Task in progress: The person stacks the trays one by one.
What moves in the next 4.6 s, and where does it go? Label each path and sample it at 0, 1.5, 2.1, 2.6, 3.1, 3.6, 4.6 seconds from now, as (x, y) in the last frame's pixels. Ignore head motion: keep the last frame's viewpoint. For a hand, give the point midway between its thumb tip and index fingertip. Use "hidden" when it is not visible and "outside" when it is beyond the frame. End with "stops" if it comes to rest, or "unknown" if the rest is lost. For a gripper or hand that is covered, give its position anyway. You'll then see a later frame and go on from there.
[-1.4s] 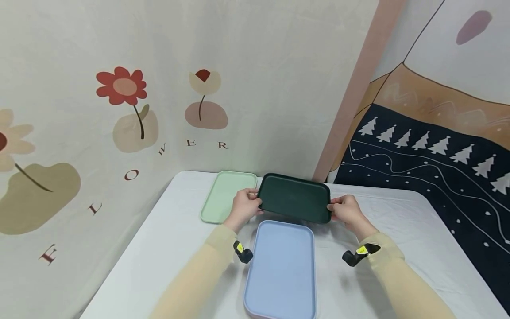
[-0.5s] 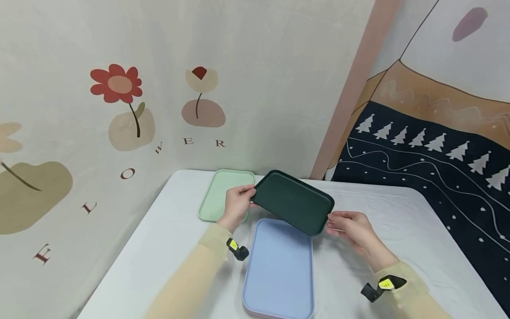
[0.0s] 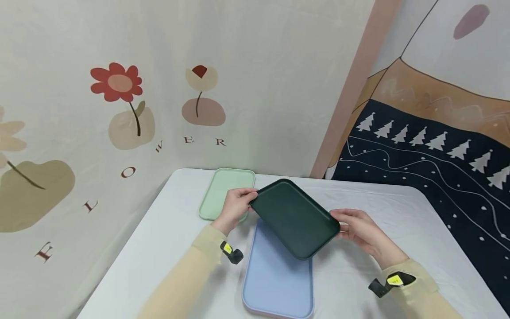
dark green tray: (294, 218) (291, 231) (285, 255) (281, 262) (280, 264) (280, 264) (277, 271)
left hand: (251, 192) (254, 205) (251, 222) (248, 228) (247, 231) (247, 232) (220, 200)
right hand: (324, 214) (312, 244) (307, 272) (304, 278) (304, 280) (305, 280) (288, 220)

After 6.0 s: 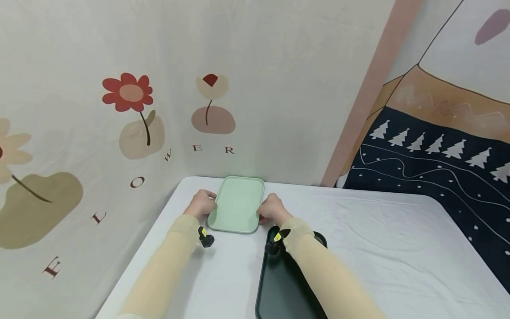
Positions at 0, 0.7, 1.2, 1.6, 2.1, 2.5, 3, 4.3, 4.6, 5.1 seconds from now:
light green tray: (237, 204) (236, 203) (247, 196) (269, 199) (292, 221) (299, 237) (305, 255) (303, 277) (303, 280) (303, 283)
left hand: (207, 203) (205, 200) (215, 193) (233, 195) (249, 214) (256, 229) (260, 243) (261, 264) (260, 266) (259, 269)
right hand: (253, 210) (253, 209) (265, 201) (287, 205) (310, 226) (319, 242) (326, 259) (325, 285) (325, 287) (325, 289)

